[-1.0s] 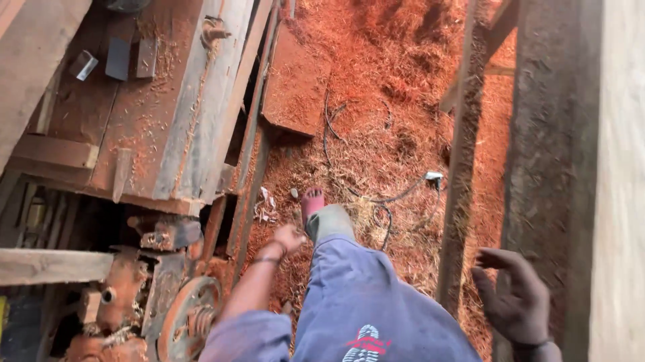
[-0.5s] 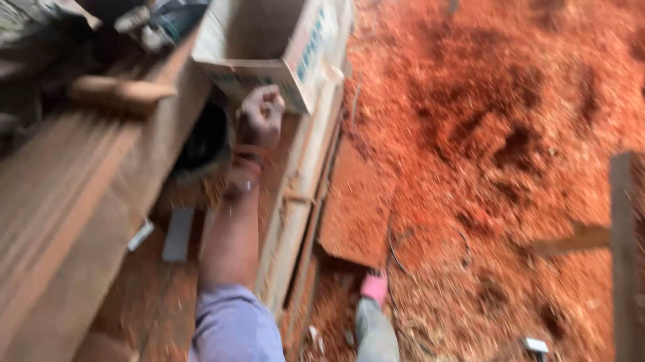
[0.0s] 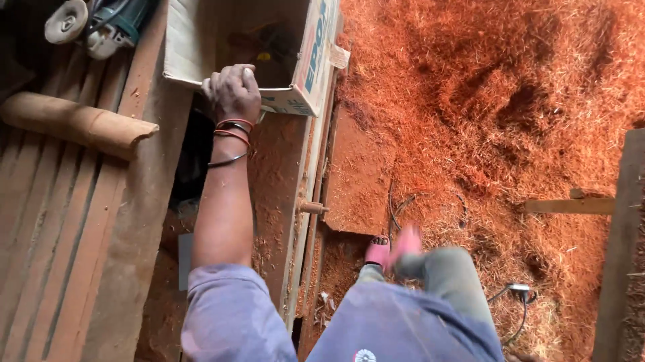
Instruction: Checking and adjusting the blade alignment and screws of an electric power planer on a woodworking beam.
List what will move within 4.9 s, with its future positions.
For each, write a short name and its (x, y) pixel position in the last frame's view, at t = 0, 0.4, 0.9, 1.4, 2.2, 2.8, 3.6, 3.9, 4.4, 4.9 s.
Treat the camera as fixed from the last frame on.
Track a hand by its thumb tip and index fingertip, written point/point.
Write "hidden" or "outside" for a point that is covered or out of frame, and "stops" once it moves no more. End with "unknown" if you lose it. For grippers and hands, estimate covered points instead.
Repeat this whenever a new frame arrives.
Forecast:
metal T-handle socket wrench: hidden hidden hidden (416, 261) outside hidden hidden hidden hidden hidden
left hand: (247, 73)/(252, 72) (251, 147)/(250, 140) (228, 183)/(223, 180) (444, 282)/(445, 265) outside unknown

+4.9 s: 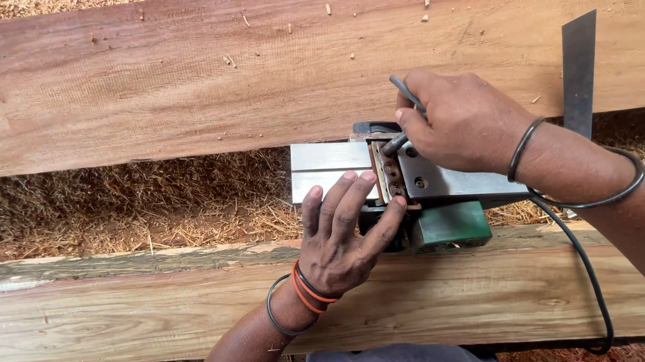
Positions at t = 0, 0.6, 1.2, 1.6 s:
right hand: (409, 112)/(416, 113) (409, 106)/(430, 119) (403, 114)/(420, 123) (406, 115)/(426, 124)

